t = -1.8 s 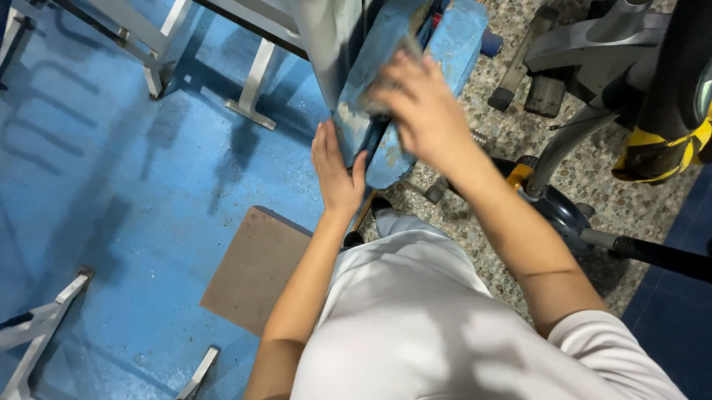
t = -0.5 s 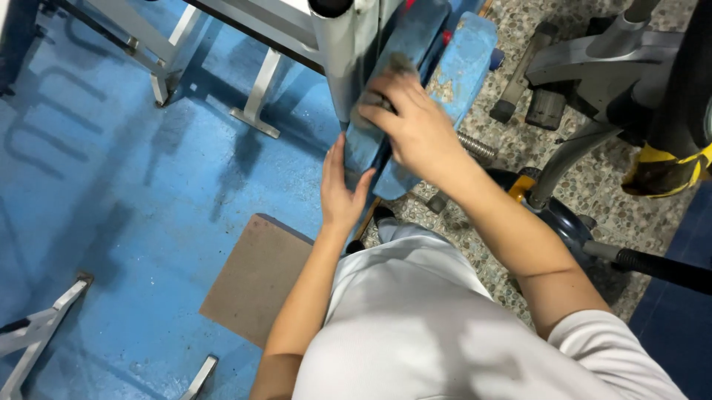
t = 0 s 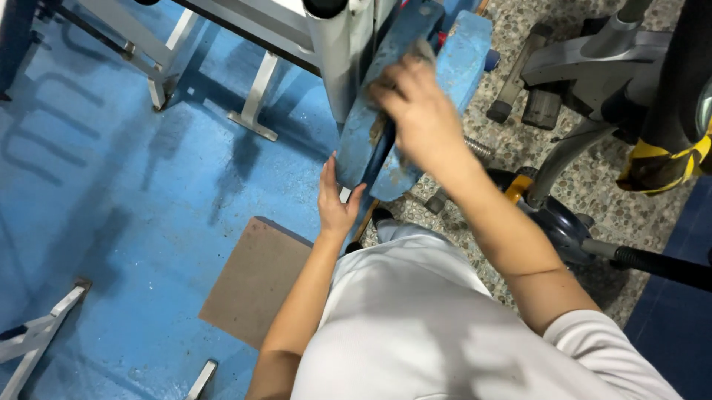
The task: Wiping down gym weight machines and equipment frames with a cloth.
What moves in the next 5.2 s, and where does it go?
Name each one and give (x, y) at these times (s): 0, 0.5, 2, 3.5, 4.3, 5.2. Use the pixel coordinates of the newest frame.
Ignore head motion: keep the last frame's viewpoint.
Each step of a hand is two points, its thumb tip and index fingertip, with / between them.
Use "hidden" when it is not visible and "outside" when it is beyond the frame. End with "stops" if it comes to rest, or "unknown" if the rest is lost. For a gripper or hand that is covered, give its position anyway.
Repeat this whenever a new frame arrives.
grey cleaning cloth: (403, 69) (393, 75) (387, 89) (386, 89) (356, 128) (383, 71)
left hand: (365, 184)/(330, 159) (381, 146)/(343, 108) (374, 150)/(342, 113) (371, 149)/(342, 109) (366, 175)/(331, 133) (358, 192)/(328, 169)
right hand: (383, 107)/(373, 91) (396, 105)/(374, 100) (378, 125)/(354, 114) (370, 131)/(351, 118) (359, 149)/(348, 128) (390, 84)/(388, 59)

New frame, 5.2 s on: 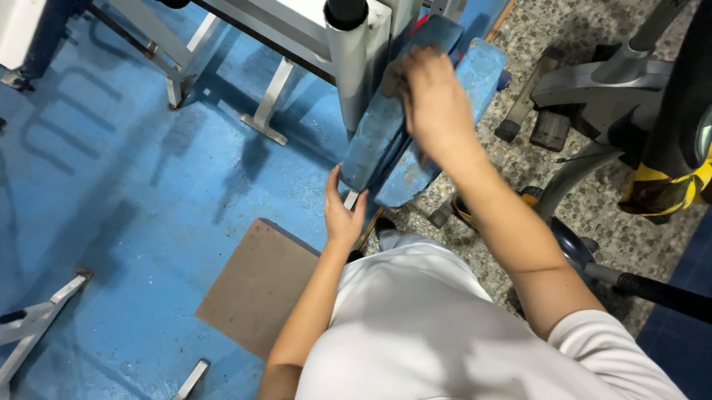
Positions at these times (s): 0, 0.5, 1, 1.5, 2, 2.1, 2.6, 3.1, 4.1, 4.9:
grey cleaning cloth: (397, 73) (388, 88) (386, 100) (396, 67) (362, 128) (384, 96) (388, 106) (371, 137) (316, 200) (320, 232)
chipped blue weight plate: (392, 102) (402, 93) (393, 99) (390, 98) (393, 91) (394, 96) (387, 104) (391, 98) hidden (377, 93)
left hand: (365, 193)/(336, 169) (388, 146)/(359, 108) (367, 185)/(338, 153) (372, 169)/(340, 134) (375, 172)/(335, 132) (384, 159)/(345, 123) (362, 189)/(330, 159) (379, 166)/(332, 125) (339, 224)/(316, 209) (341, 229)/(332, 237)
right hand: (403, 86)/(402, 62) (394, 104)/(383, 76) (379, 121)/(376, 98) (403, 81)/(399, 50) (368, 147)/(356, 124) (384, 120)/(376, 119) (401, 108)/(383, 91) (383, 139)/(366, 112) (323, 200)/(307, 189) (316, 223)/(302, 228)

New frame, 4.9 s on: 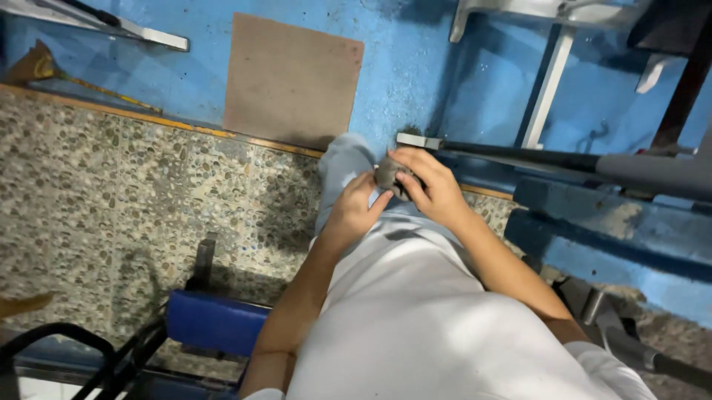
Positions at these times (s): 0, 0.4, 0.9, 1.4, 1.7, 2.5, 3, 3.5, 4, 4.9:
grey cleaning cloth: (389, 173) (375, 129) outside outside outside outside outside outside outside outside
left hand: (397, 195)/(385, 184) (368, 150)/(367, 129) outside outside outside outside outside outside outside outside
right hand: (401, 172)/(391, 155) (374, 128)/(369, 108) outside outside outside outside outside outside outside outside

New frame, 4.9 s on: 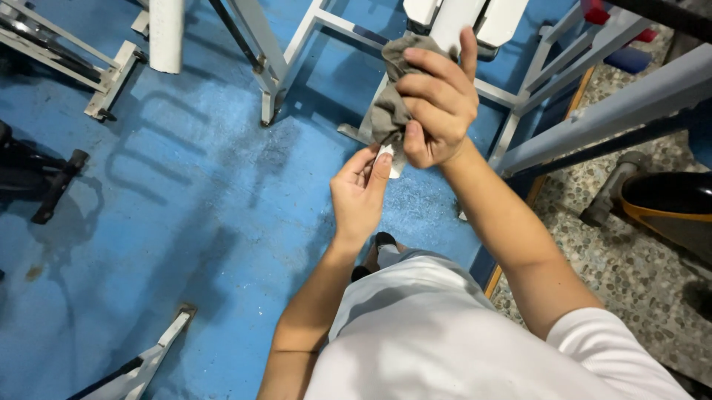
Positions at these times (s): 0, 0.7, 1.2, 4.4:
grey cleaning cloth: (398, 87) (415, 67) (395, 111) hidden
left hand: (389, 163)/(389, 146) (385, 150)/(375, 118) (416, 132)/(411, 83) unknown
right hand: (405, 125)/(392, 111) (420, 110)/(414, 104) (403, 149)/(387, 127) (514, 111)/(564, 73)

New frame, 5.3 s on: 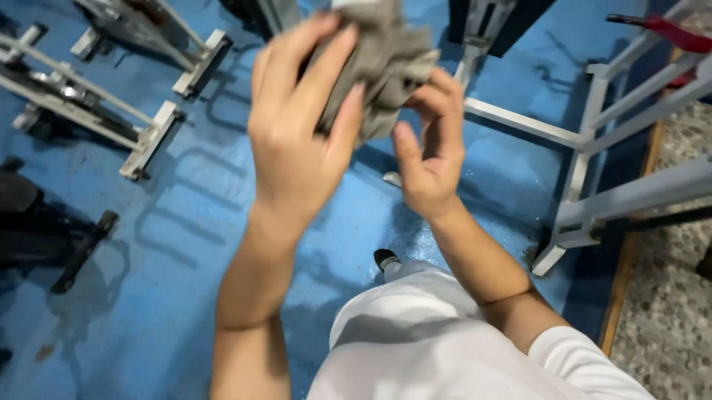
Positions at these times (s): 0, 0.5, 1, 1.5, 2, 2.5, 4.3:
grey cleaning cloth: (376, 69) (353, 88) (362, 71) (372, 53) (351, 96) (297, 107) hidden
left hand: (361, 90)/(355, 36) (372, 150)/(342, 73) unknown
right hand: (396, 130)/(408, 89) (426, 121)/(430, 93) (425, 121)/(424, 102) (404, 152)/(414, 110) (327, 188)/(296, 136) (315, 131)/(286, 94) outside

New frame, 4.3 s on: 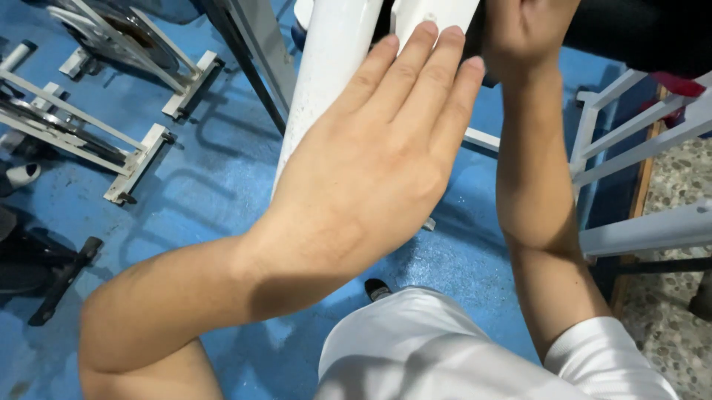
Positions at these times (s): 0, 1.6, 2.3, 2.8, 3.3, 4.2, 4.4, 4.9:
left hand: (437, 132)/(467, 50) (480, 208)/(518, 150) (489, 122)/(533, 62) outside outside (634, 79)/(711, 34) (680, 80)/outside outside

